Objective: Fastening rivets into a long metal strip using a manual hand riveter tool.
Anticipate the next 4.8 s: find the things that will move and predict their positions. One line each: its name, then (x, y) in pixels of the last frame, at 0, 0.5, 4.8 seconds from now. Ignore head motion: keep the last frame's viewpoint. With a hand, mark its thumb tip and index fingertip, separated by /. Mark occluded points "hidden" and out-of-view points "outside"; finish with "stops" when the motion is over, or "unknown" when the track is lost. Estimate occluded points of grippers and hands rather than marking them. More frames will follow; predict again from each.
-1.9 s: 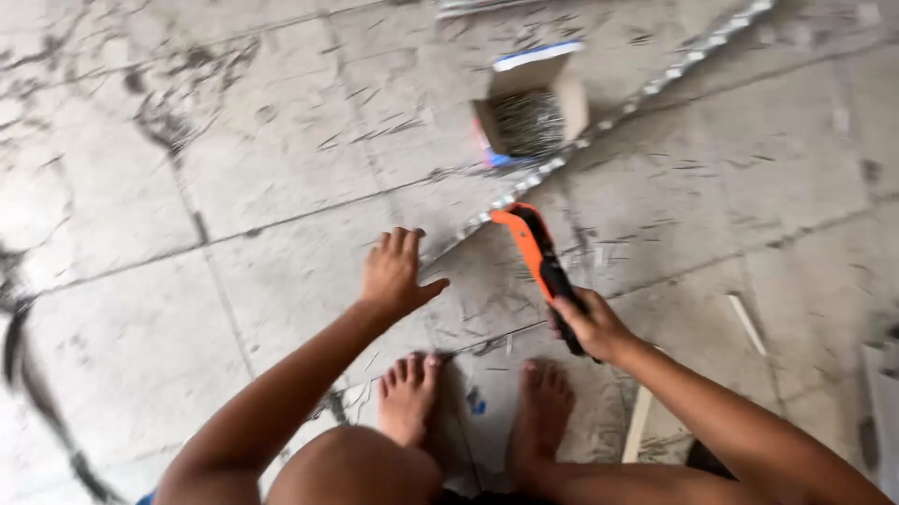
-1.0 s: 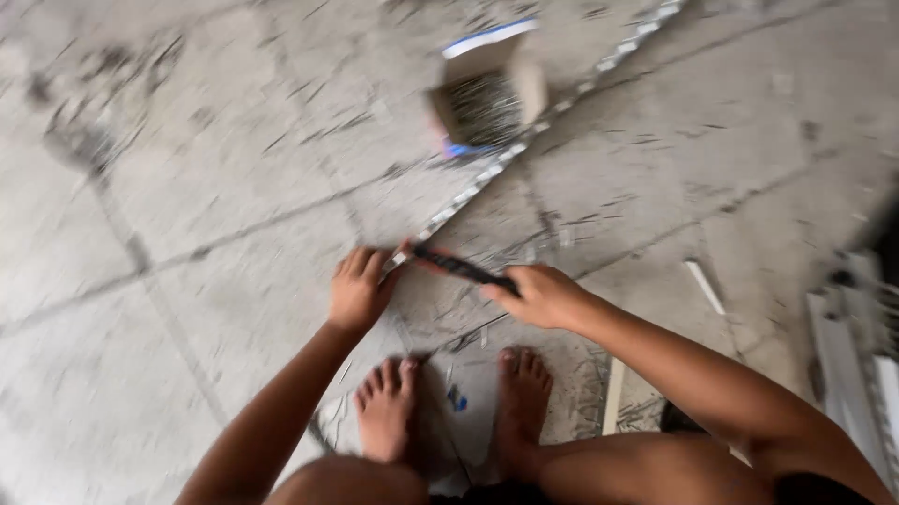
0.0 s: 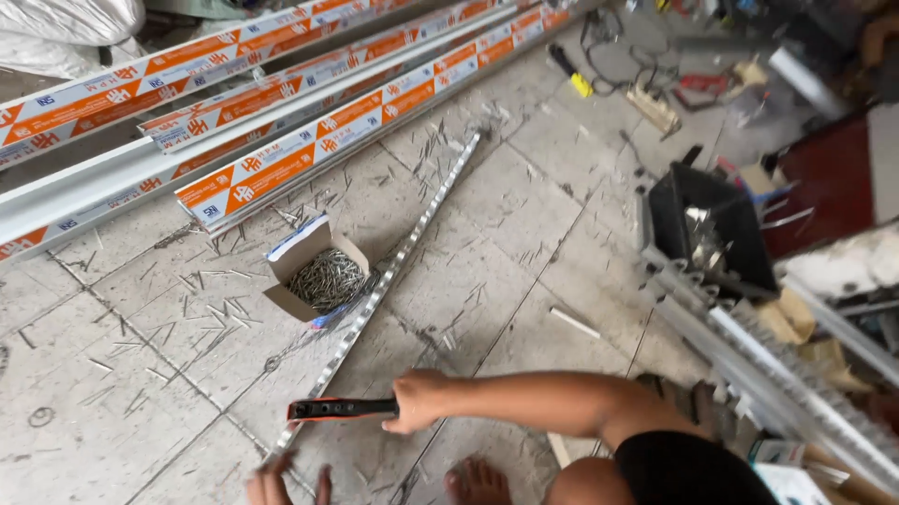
orange and black hand riveter: (358, 410) (383, 426) (345, 437)
long metal strip with wavy loops: (386, 281) (370, 291) (332, 349)
left hand: (324, 470)/(289, 456) (282, 416)/(311, 401) (268, 415)/(333, 415)
right hand: (393, 426)/(418, 417) (425, 449)/(437, 437) unknown

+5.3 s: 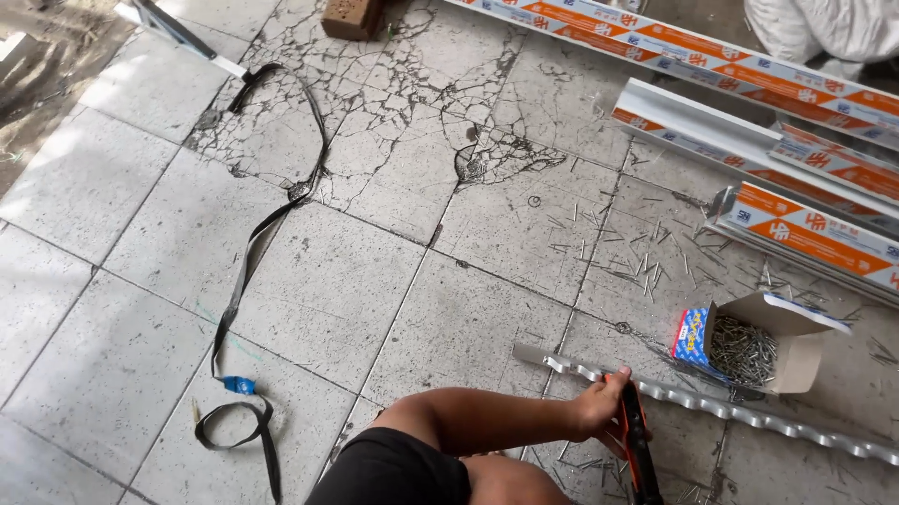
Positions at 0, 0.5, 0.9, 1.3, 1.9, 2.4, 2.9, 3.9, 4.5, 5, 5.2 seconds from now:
orange and black hand riveter: (635, 442) (634, 445) (633, 431) (570, 436) (581, 455) (581, 465) (577, 467) (660, 391) (774, 428) (848, 481) (841, 487)
long metal strip with wavy loops: (730, 412) (749, 414) (889, 450) stops
small silver blind rivet: hidden hidden hidden hidden (738, 380) (683, 450) (678, 445) (662, 318) (768, 326) outside outside
left hand: (625, 365)/(633, 407) (640, 384)/(642, 399) (652, 457)/(665, 416) (570, 446)/(568, 422) (581, 456)/(591, 439) (583, 462)/(596, 451) (571, 461)/(597, 444) (711, 422)/(665, 380) (635, 343)/(657, 371) (626, 331)/(692, 378) (622, 344)/(665, 385)

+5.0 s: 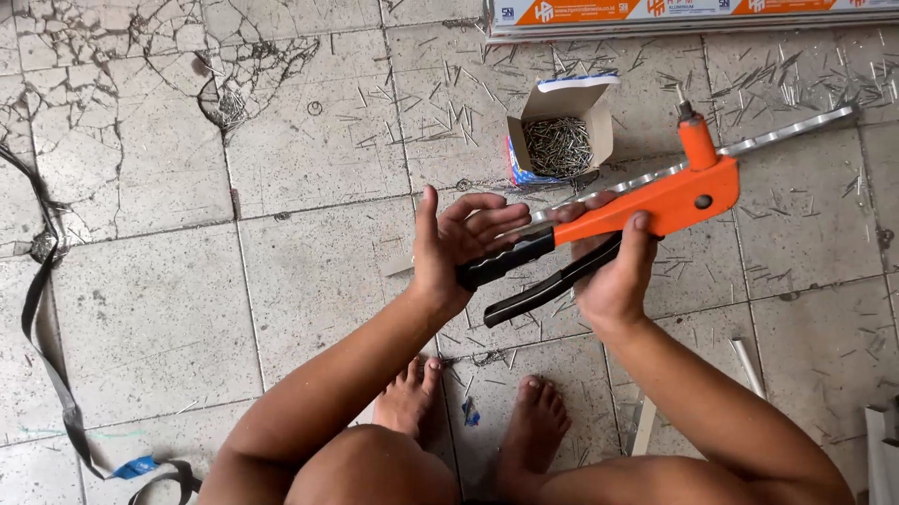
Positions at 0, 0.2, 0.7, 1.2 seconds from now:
orange and black hand riveter: (625, 224) (624, 232) (564, 273) (500, 287)
long metal strip with wavy loops: (632, 184) (632, 184) (618, 184) (605, 188)
small silver blind rivet: (680, 95) (650, 109) (561, 216) hidden
left hand: (419, 186)/(498, 199) (430, 199)/(488, 215) (429, 273)/(417, 237) (439, 256)/(430, 246)
right hand: (638, 216)/(602, 203) (624, 223)/(594, 216) (533, 271)/(540, 266) (480, 270)/(494, 298)

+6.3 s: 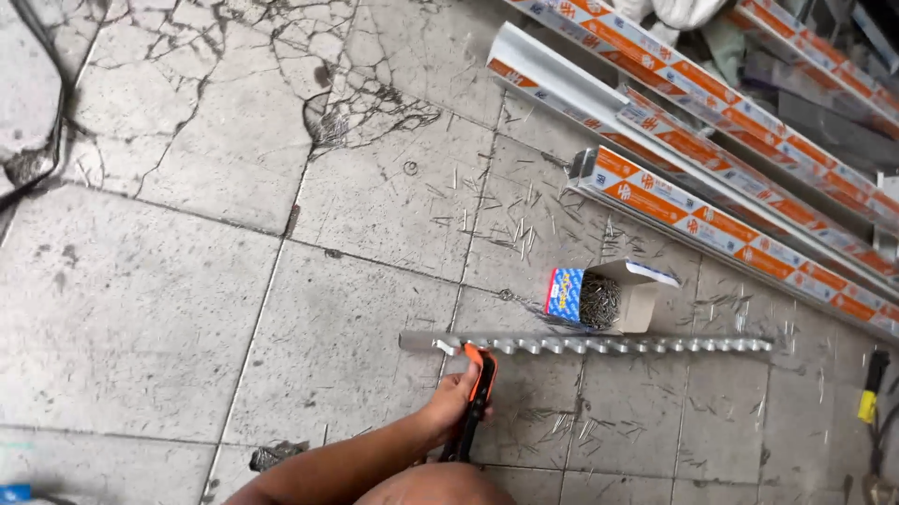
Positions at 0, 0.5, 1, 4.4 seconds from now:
orange and black hand riveter: (475, 400) (483, 411) (473, 401) outside
long metal strip with wavy loops: (590, 345) (595, 347) (609, 342) outside
left hand: (473, 366)/(481, 391) (478, 366)/(492, 395) (475, 359)/(485, 388) (605, 458)/(631, 448)

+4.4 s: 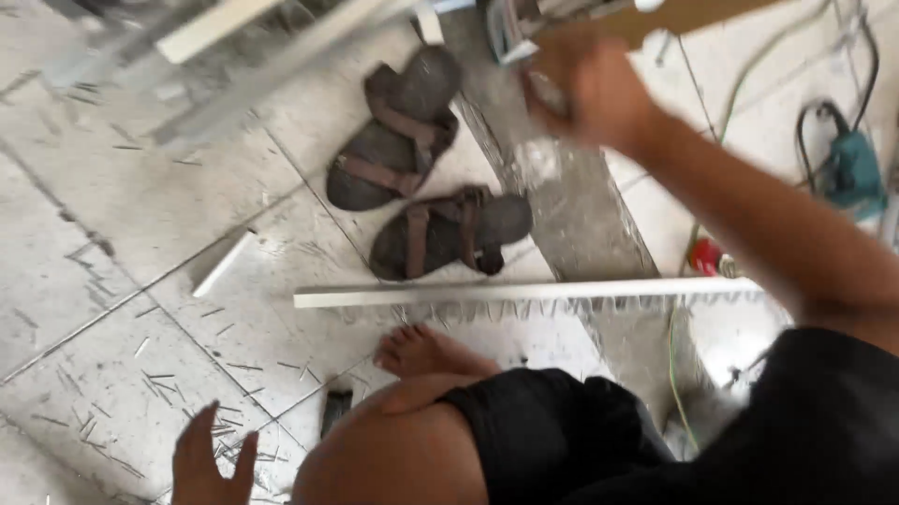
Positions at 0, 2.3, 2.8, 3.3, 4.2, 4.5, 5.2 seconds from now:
orange and black hand riveter: (334, 414) hidden hidden (291, 503) (291, 452) outside outside
long metal strip with wavy loops: hidden (318, 445) outside outside outside outside outside
right hand: (532, 99)/(526, 89) outside/(256, 491) outside outside outside outside outside

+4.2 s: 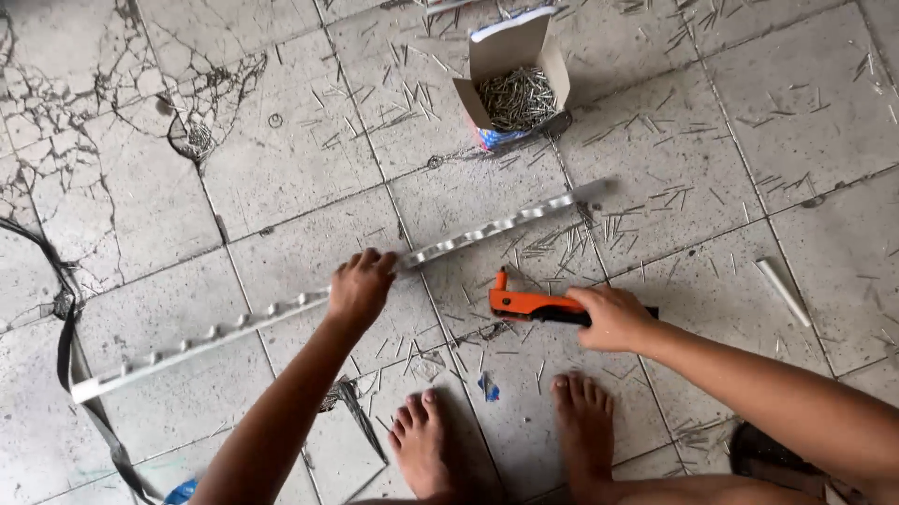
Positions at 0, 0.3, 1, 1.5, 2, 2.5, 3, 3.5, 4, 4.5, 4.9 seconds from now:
orange and black hand riveter: (562, 307) (509, 317) (372, 386) (345, 435) (361, 459) (431, 341) (461, 323) (509, 255) (544, 261) (576, 255) (569, 250)
long metal strip with wavy loops: (351, 288) (327, 289) (349, 275) stops
small silver blind rivet: hidden hidden hidden hidden hidden (461, 287) (488, 287) (502, 234) (486, 234) hidden hidden
left hand: (388, 271)/(390, 258) (403, 304)/(377, 243) (402, 384)/(371, 379) (363, 434)/(338, 440) (388, 456)/(355, 468) (454, 347)/(429, 339) (484, 328)/(460, 319) (526, 270)/(496, 250) (570, 254)/(545, 255) (520, 279)/(505, 240) (498, 273)/(495, 231)
right hand: (585, 325)/(569, 291) (544, 356)/(517, 348) (516, 200)/(498, 186) (540, 100)/(536, 90) (530, 91)/(531, 89) (477, 262)/(466, 261) (491, 277)/(480, 279) (493, 324)/(491, 282) (538, 318)/(537, 311) (599, 272)/(593, 302) (590, 264)/(596, 295)

